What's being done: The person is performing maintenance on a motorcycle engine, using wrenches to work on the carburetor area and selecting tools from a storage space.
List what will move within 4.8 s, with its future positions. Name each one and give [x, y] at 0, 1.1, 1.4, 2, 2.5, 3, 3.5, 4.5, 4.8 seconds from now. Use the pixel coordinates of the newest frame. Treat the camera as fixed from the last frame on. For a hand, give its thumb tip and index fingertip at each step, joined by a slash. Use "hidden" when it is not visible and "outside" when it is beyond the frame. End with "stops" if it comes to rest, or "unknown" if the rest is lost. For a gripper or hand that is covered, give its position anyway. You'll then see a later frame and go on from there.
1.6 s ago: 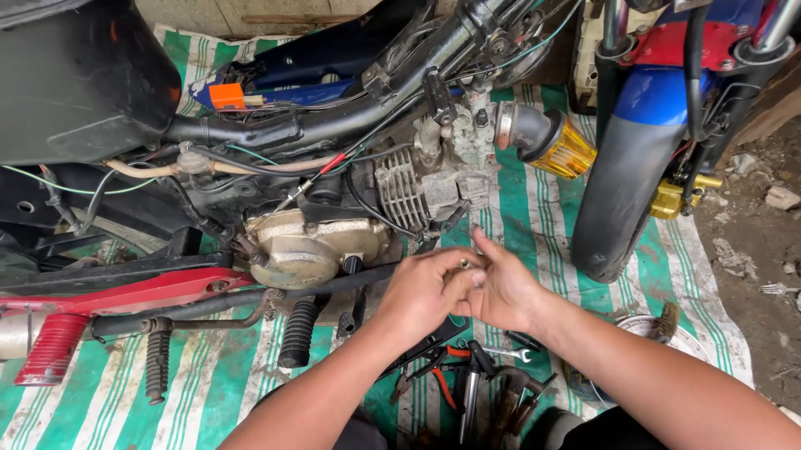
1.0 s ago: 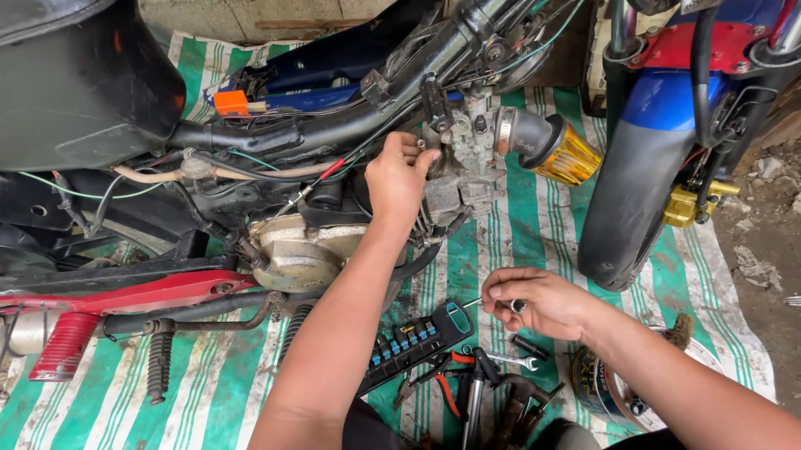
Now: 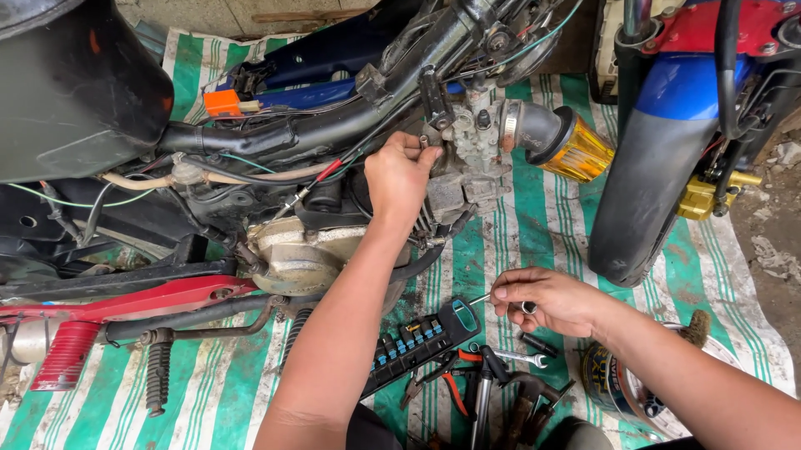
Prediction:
chrome socket: [528, 306] [537, 311] [544, 312] [547, 319] [532, 294] [516, 267] [500, 239] [413, 128] [414, 124]
left hand: [434, 148]/[418, 146] [438, 155]/[421, 152] [433, 130]/[423, 128] [425, 151]/[419, 144] [427, 146]/[414, 132] [460, 229]/[443, 208] [504, 260]/[495, 232] [425, 138]/[406, 124] [427, 134]/[409, 124]
right hand: [497, 292]/[491, 299] [501, 300]/[505, 309] [508, 302]/[507, 311] [510, 309]/[509, 315] [518, 313]/[514, 315] [505, 274]/[500, 272] [519, 249]/[506, 238] [500, 306]/[488, 303] [505, 307]/[492, 306]

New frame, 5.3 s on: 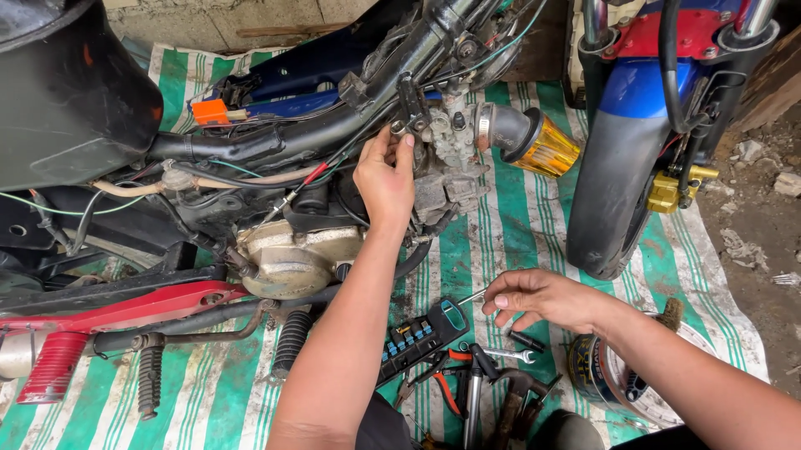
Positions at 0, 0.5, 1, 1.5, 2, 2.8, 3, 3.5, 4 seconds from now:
right hand: [492, 302]/[482, 303] [495, 301]/[485, 303] [496, 302]/[487, 304] [496, 306]/[488, 307] [495, 307]/[489, 305] [502, 307]/[496, 305] stops

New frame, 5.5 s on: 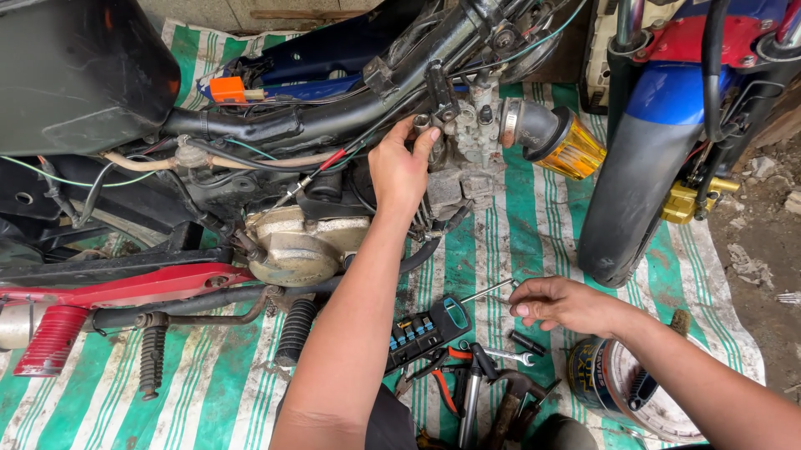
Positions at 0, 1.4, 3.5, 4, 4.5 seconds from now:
chrome socket: [422, 122] [419, 123] hidden hidden [430, 229]
left hand: [432, 127]/[418, 118] [431, 129]/[416, 118] [409, 185]/[399, 182] unknown
right hand: [515, 310]/[509, 307] [518, 310]/[511, 306] [523, 312]/[520, 306] [528, 315]/[522, 303] [520, 299]/[505, 276]

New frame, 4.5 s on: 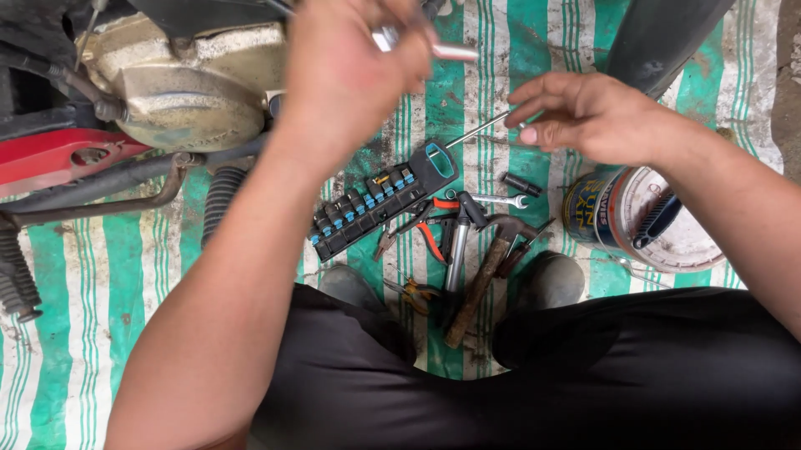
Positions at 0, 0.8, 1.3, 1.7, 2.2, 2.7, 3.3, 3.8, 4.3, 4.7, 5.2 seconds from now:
chrome socket: [386, 39] [518, 146] [517, 135] [517, 126] [507, 86] outside outside outside outside outside outside
left hand: [444, 65]/[438, 52] [479, 186]/[504, 185] [513, 160]/[506, 150] [519, 146]/[500, 135] [526, 101]/[516, 104] outside outside outside outside outside outside
right hand: [526, 142]/[506, 111] [515, 177]/[548, 200] [532, 150]/[512, 162] [529, 124]/[528, 153] [526, 118]/[511, 142] [506, 152]/[490, 144] [519, 160]/[502, 155] [524, 153]/[508, 152] [519, 156]/[504, 157] [523, 155]/[511, 156] [530, 150]/[513, 154]

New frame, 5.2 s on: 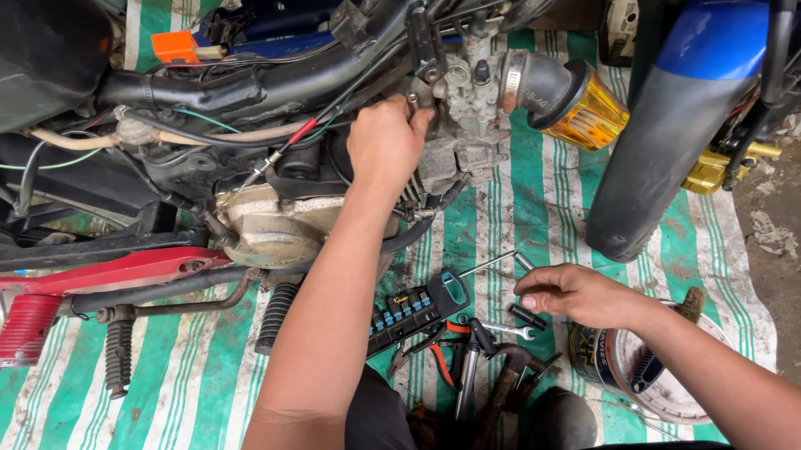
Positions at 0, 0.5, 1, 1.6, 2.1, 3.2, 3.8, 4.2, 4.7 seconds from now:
left hand: [427, 118]/[407, 130] [427, 103]/[406, 96] [421, 114]/[408, 111] [417, 135]/[395, 120] [483, 230]/[469, 212] [459, 260]/[453, 243] [441, 224]/[445, 221] [436, 195]/[437, 198] [495, 256]/[500, 199]
right hand: [524, 295]/[512, 296] [528, 301]/[517, 299] [526, 299]/[516, 300] [531, 299]/[520, 294] [535, 293]/[529, 288] [507, 270]/[503, 266] [524, 283]/[520, 277] [546, 287]/[543, 281] [546, 250]/[515, 260]

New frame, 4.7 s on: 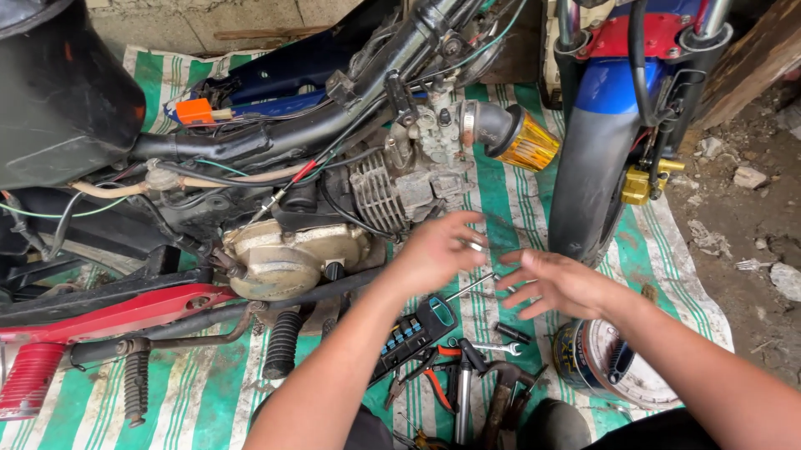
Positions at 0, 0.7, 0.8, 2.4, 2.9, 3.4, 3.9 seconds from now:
left hand: [479, 262]/[478, 215] [517, 304]/[497, 278] [523, 308]/[509, 280] unknown
right hand: [521, 257]/[497, 271] [605, 320]/[598, 307] [601, 328]/[593, 316] [466, 398]/[467, 401] outside [540, 180]/[521, 166] [523, 15]/[514, 16]

